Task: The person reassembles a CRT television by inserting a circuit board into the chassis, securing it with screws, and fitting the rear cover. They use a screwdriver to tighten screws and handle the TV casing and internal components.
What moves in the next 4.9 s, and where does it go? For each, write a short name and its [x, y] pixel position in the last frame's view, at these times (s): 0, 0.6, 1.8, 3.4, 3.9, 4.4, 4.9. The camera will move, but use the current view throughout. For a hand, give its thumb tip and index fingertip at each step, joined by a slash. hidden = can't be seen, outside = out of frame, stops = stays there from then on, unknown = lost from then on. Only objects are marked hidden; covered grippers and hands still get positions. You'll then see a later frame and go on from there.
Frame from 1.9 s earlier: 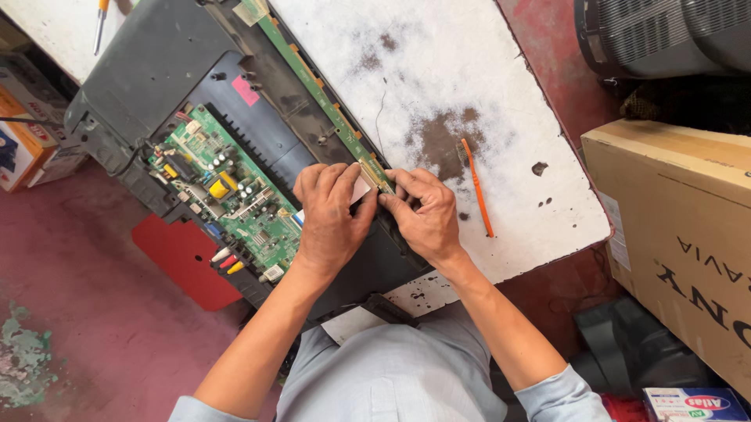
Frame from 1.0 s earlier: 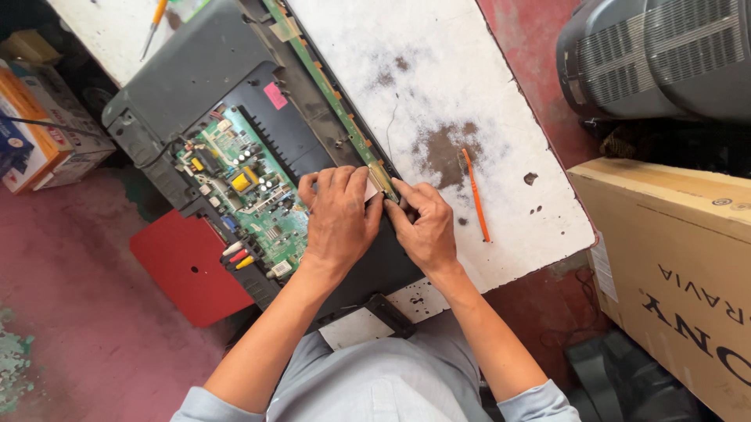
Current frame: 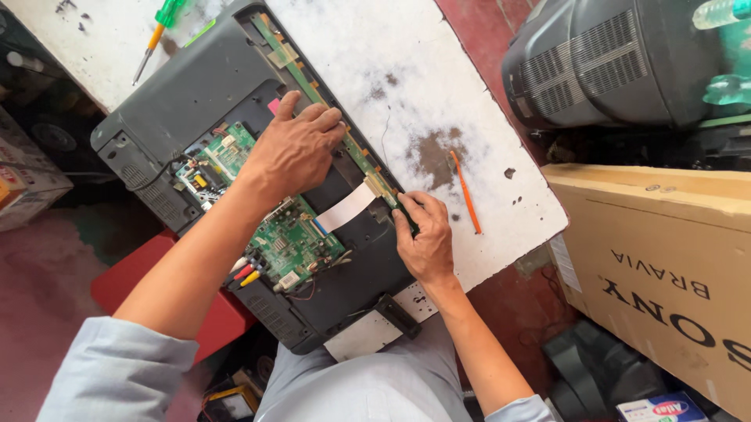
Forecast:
green and yellow handled screwdriver: [158, 33] [158, 33] [158, 33] [158, 33] [164, 71] [170, 104] [419, 421]
left hand: [326, 148]/[337, 132] [321, 138]/[325, 127] [128, 328]/[142, 317] unknown
right hand: [396, 212]/[399, 194] [489, 263]/[486, 269] [395, 333]/[400, 336] [379, 320]/[388, 322] [395, 328]/[425, 322] [342, 350]/[353, 339] outside/[421, 420]

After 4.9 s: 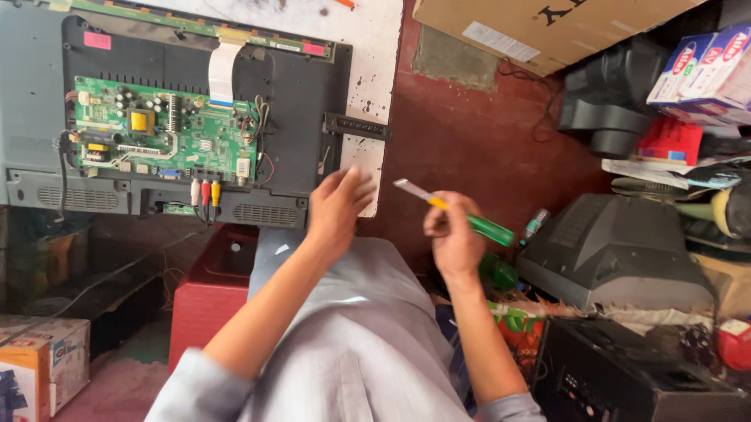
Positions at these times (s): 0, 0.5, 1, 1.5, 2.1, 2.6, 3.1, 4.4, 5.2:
green and yellow handled screwdriver: [455, 213] [492, 248] [412, 253] [407, 239] [418, 204] [421, 198] [436, 175] [461, 138] [446, 190]
narrow black button panel with small circuit board: [359, 128] [358, 136] [330, 162] [334, 168] [331, 168] [331, 167] [339, 178] [345, 157] [334, 166]
left hand: [352, 169]/[359, 168] [371, 135]/[374, 136] [331, 171]/[356, 152] [322, 162]/[363, 168] [314, 167]/[359, 175] [317, 165]/[359, 176] [330, 168]/[356, 183] [352, 161]/[358, 164] [337, 185]/[328, 184]
right hand: [455, 197]/[438, 196] [494, 232]/[482, 227] [401, 241]/[402, 229] [385, 228]/[383, 218] [385, 205]/[383, 200] [384, 202]/[382, 200] [388, 205]/[388, 202] [404, 187]/[398, 185] [417, 188]/[408, 185]

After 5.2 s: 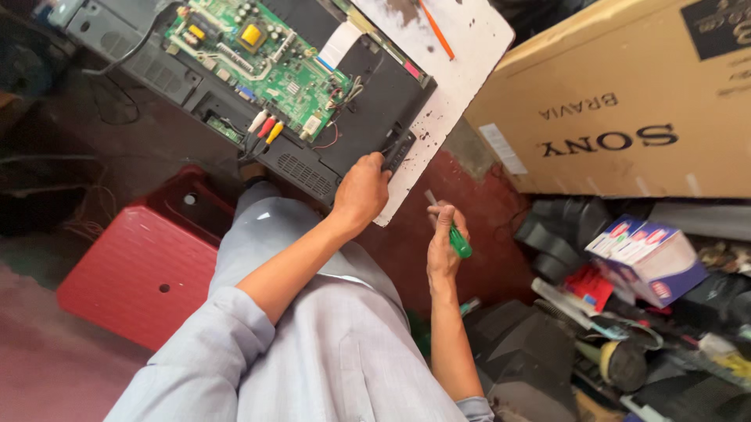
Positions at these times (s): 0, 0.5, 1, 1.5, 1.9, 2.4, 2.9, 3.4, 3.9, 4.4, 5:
green and yellow handled screwdriver: [449, 229] [414, 184] [416, 172] [413, 164] stops
left hand: [389, 171]/[381, 166] [390, 166]/[376, 169] [375, 182]/[360, 180] [315, 198]/[303, 206] [302, 165]/[290, 166] [298, 163]/[288, 159] [302, 163]/[289, 172] [361, 184]/[349, 176] [378, 169]/[371, 165] [382, 166]/[374, 163] [383, 163]/[374, 160]
right hand: [449, 208]/[438, 204] [400, 160]/[399, 158] [393, 158]/[398, 157] [390, 155]/[393, 159] [391, 155]/[394, 158] [388, 160]/[402, 144] [390, 157]/[406, 140] [392, 157]/[404, 142] [393, 157]/[404, 141] [396, 159]/[405, 145] [395, 156]/[401, 148]

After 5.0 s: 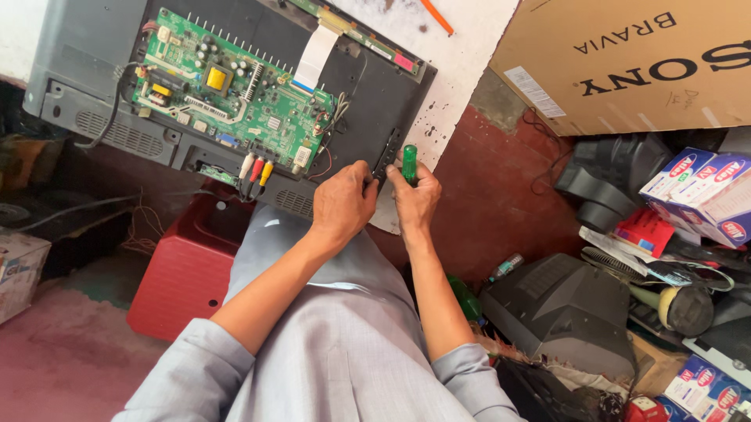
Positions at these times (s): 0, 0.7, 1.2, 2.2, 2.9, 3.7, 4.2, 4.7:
green and yellow handled screwdriver: [410, 172] [420, 149] [423, 145] [400, 177] stops
narrow black button panel with small circuit board: [385, 157] [385, 160] [387, 166] [379, 174] [391, 178] stops
left hand: [376, 181]/[366, 180] [373, 184]/[365, 183] [376, 183]/[366, 182] [376, 209]/[362, 195] [372, 216]/[374, 203] [370, 210]/[365, 190] [370, 209]/[368, 188] [372, 213]/[371, 197]
right hand: [389, 167]/[396, 156] [390, 144]/[402, 152] [396, 145]/[409, 160] [393, 161]/[382, 142] [411, 167]/[406, 155] [410, 166]/[403, 152] [408, 165]/[404, 151] [409, 163]/[413, 158]

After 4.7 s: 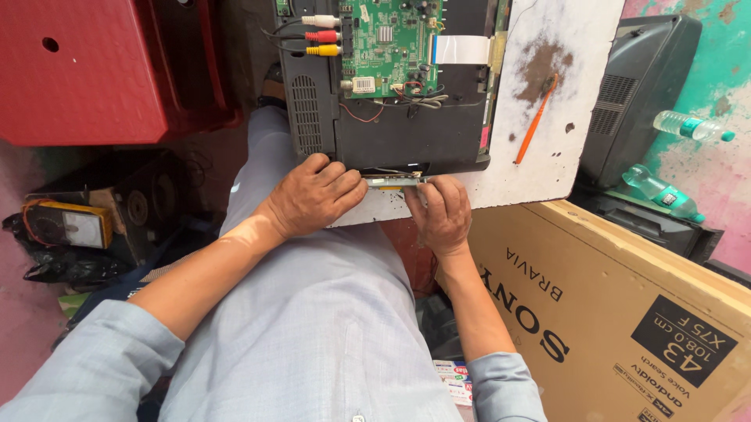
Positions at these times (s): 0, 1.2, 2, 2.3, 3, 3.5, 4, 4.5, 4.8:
narrow black button panel with small circuit board: [392, 181] [385, 173] [385, 168] [382, 169] [379, 162] [393, 157] [394, 156] [377, 171] [377, 171]
left hand: [350, 194]/[363, 181] [350, 189]/[355, 166] [354, 179]/[294, 117] [352, 178]/[292, 118] [355, 164]/[290, 113] [361, 160]/[291, 107] [362, 160]/[293, 104] [310, 122]/[261, 106] outside
right hand: [408, 185]/[420, 182] [413, 179]/[423, 165] [410, 177]/[418, 165] [404, 182]/[413, 165] [399, 174]/[400, 162] [423, 168]/[426, 157] [420, 166]/[424, 155] [409, 196]/[413, 187] [398, 187]/[403, 194]

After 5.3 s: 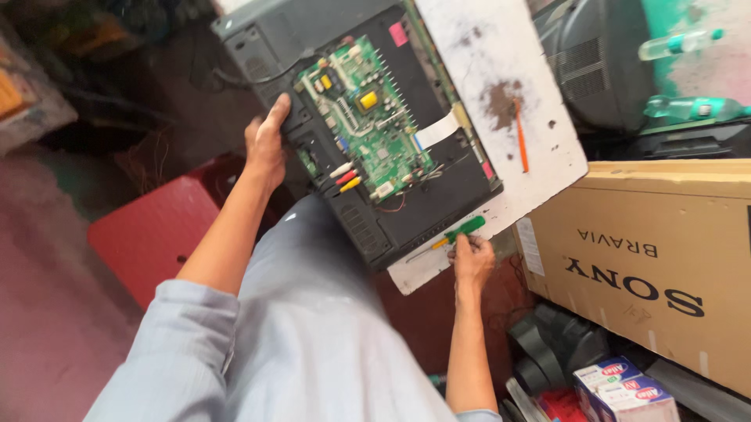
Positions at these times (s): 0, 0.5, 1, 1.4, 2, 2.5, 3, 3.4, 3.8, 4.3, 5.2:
black flat-screen TV with exposed green circuit board: [358, 111] [361, 108] [360, 104] [379, 93] [474, 74] [483, 74] [484, 98] [489, 106] [487, 109] [478, 99] [357, 108]
left hand: [286, 94]/[294, 102] [285, 93]/[296, 99] [312, 79]/[315, 93] [362, 17]/[358, 45] outside outside outside outside outside outside [280, 99]/[284, 113]
right hand: [464, 228]/[466, 231] [423, 274]/[452, 253] [415, 273]/[448, 259] [449, 269]/[488, 248] [517, 236]/[533, 227] [524, 241]/[545, 232] [524, 242]/[552, 224] [534, 240]/[560, 232] [531, 235]/[549, 231] [514, 236]/[549, 220] [412, 264]/[423, 242]

